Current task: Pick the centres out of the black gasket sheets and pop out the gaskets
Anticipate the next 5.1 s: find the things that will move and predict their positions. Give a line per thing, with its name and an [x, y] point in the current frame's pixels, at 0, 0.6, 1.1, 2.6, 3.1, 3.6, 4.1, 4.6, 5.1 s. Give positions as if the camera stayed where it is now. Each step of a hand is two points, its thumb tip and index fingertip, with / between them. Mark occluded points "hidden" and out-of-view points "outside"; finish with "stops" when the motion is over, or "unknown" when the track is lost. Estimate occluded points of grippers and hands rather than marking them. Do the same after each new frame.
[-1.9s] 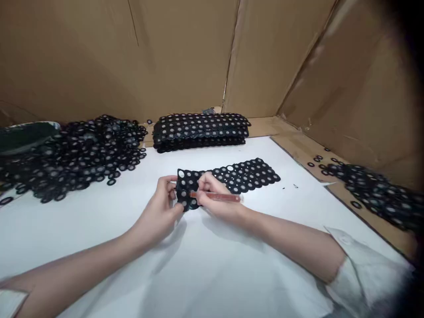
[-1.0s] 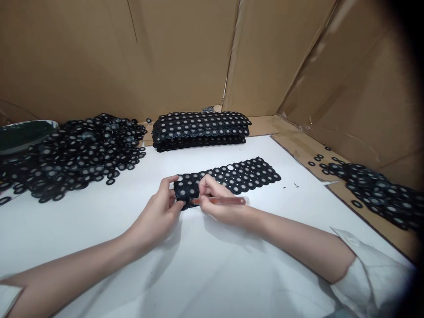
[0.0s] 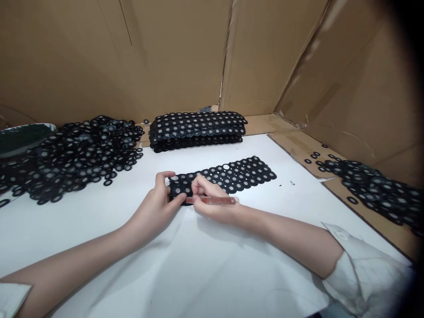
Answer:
black perforated gasket sheet: [223, 178] [224, 179] [223, 179] [219, 179] [220, 179] [219, 179] [219, 178] [217, 182] [212, 182]
red tweezers-like picking tool: [212, 201] [221, 188] [221, 187] [218, 187] [217, 190] [212, 197] [213, 194] [214, 188] [207, 193]
left hand: [183, 192]/[176, 177] [177, 191]/[172, 174] [182, 192]/[175, 177] [179, 203]/[171, 174] [178, 203]/[173, 175] [179, 204]/[174, 181] [181, 198]/[171, 176] [178, 186]/[169, 169] [180, 193]/[176, 178]
right hand: [197, 200]/[197, 195] [205, 187]/[208, 185] [207, 186]/[210, 183] [201, 190]/[204, 184] [202, 196]/[203, 188] [200, 196]/[199, 190] [198, 197]/[200, 192] [200, 184]/[203, 181] [196, 191]/[196, 188]

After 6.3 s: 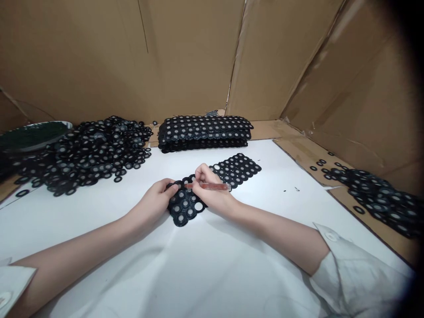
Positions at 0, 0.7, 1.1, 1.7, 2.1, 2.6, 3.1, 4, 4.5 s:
red tweezers-like picking tool: [209, 186] [213, 184] [216, 185] [211, 198] [218, 185] [217, 192] [215, 190] [215, 206] [208, 207]
left hand: [184, 185]/[182, 191] [180, 194]/[181, 188] [174, 189]/[178, 183] [186, 184]/[184, 189] [187, 191]/[184, 190] [187, 192]/[181, 179] [183, 195]/[182, 175] [180, 199]/[179, 172] [183, 200]/[178, 176]
right hand: [197, 184]/[199, 182] [199, 180]/[203, 188] [202, 178]/[205, 188] [196, 188]/[198, 193] [202, 179]/[205, 190] [199, 187]/[201, 195] [199, 185]/[201, 194] [194, 200]/[197, 205] [191, 197]/[193, 202]

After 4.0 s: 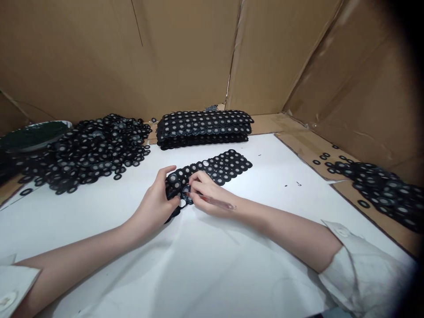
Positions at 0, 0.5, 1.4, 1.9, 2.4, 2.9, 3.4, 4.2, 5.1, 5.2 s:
black perforated gasket sheet: [207, 176] [208, 175] [203, 180] [203, 185] [203, 184] [201, 185] [201, 188] [205, 186] stops
red tweezers-like picking tool: [213, 201] [206, 203] [209, 197] [216, 185] [213, 178] [207, 190] [217, 175] [211, 189] [218, 186] [221, 180]
left hand: [179, 195]/[177, 169] [181, 196]/[177, 172] [173, 173]/[174, 178] [174, 176]/[178, 182] [173, 179]/[181, 180] [181, 178]/[181, 185] [184, 187]/[180, 181] [185, 192]/[183, 174] stops
right hand: [193, 196]/[196, 201] [189, 193]/[192, 198] [188, 195]/[193, 204] [198, 176]/[199, 186] [195, 173]/[198, 187] [189, 180]/[193, 189] [199, 176]/[208, 188] [190, 185]/[197, 193] [199, 186]/[205, 196] [202, 185]/[208, 196]

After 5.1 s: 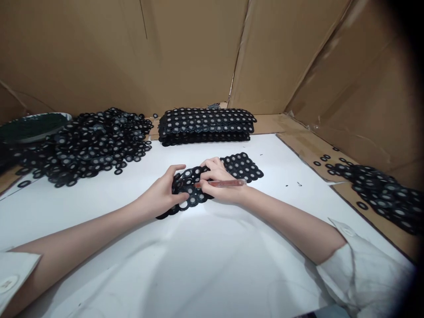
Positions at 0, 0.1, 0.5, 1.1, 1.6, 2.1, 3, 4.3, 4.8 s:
black perforated gasket sheet: [207, 181] [207, 181] [208, 181] [209, 177] [211, 173] [213, 173] [210, 173] stops
red tweezers-like picking tool: [221, 184] [224, 178] [224, 181] [215, 188] [219, 188] [217, 191] [227, 178] [214, 195] [214, 194]
left hand: [191, 193]/[188, 168] [189, 192]/[187, 168] [189, 187]/[185, 167] [185, 192]/[183, 174] [177, 184]/[178, 160] [187, 189]/[179, 164] [185, 187]/[181, 182] [189, 188]/[186, 175] [188, 193]/[185, 188]
right hand: [201, 183]/[208, 193] [205, 182]/[211, 193] [204, 184]/[208, 195] [196, 182]/[202, 191] [201, 185]/[205, 194] [197, 186]/[201, 196] [208, 175]/[210, 186] [196, 186]/[202, 194] [194, 187]/[203, 195]

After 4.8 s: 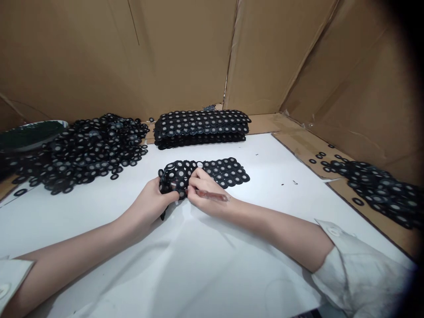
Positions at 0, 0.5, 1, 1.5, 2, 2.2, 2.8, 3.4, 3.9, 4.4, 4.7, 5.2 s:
black perforated gasket sheet: [201, 175] [196, 179] [196, 179] [195, 179] [192, 186] [193, 186] [192, 188] [190, 191] [189, 192] [190, 189] stops
red tweezers-like picking tool: [209, 195] [214, 189] [212, 187] [207, 193] [213, 182] [211, 181] [209, 183] [211, 181] [208, 181] [211, 170] [213, 166] [204, 182]
left hand: [182, 195]/[180, 191] [181, 185]/[177, 189] [180, 187]/[170, 195] [180, 183]/[171, 197] [171, 176]/[172, 166] [180, 178]/[178, 171] [180, 184]/[173, 187] [176, 174]/[172, 185] [176, 176]/[173, 183] [180, 173]/[175, 180] [176, 173]/[177, 176] [179, 173]/[180, 181]
right hand: [188, 189]/[198, 197] [194, 186]/[197, 197] [192, 183]/[196, 193] [188, 187]/[193, 195] [194, 178]/[197, 190] [193, 177]/[196, 188] [190, 180]/[193, 191] [190, 175]/[194, 187] [186, 175]/[191, 186] [191, 166]/[194, 178] [196, 166]/[201, 178] [189, 176]/[194, 185]

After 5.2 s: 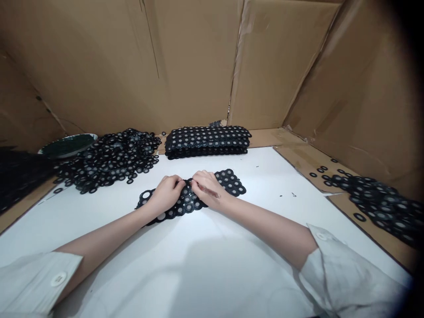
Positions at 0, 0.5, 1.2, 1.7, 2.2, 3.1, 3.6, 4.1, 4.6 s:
red tweezers-like picking tool: [206, 190] [203, 190] [213, 182] [207, 191] [216, 183] [208, 198] [210, 191] [211, 190] [208, 193]
left hand: [185, 181]/[185, 188] [184, 183]/[185, 189] [187, 191]/[185, 180] [189, 197]/[182, 190] [189, 198]/[182, 196] [184, 198]/[183, 200] [186, 203]/[180, 197] [184, 205]/[181, 194] [183, 204]/[179, 187]
right hand: [192, 183]/[197, 192] [189, 184]/[195, 193] [197, 186]/[205, 192] [192, 186]/[200, 196] [201, 192]/[207, 201] [188, 193]/[196, 202] [195, 200]/[200, 209] [195, 198]/[198, 209] [192, 197]/[197, 207]

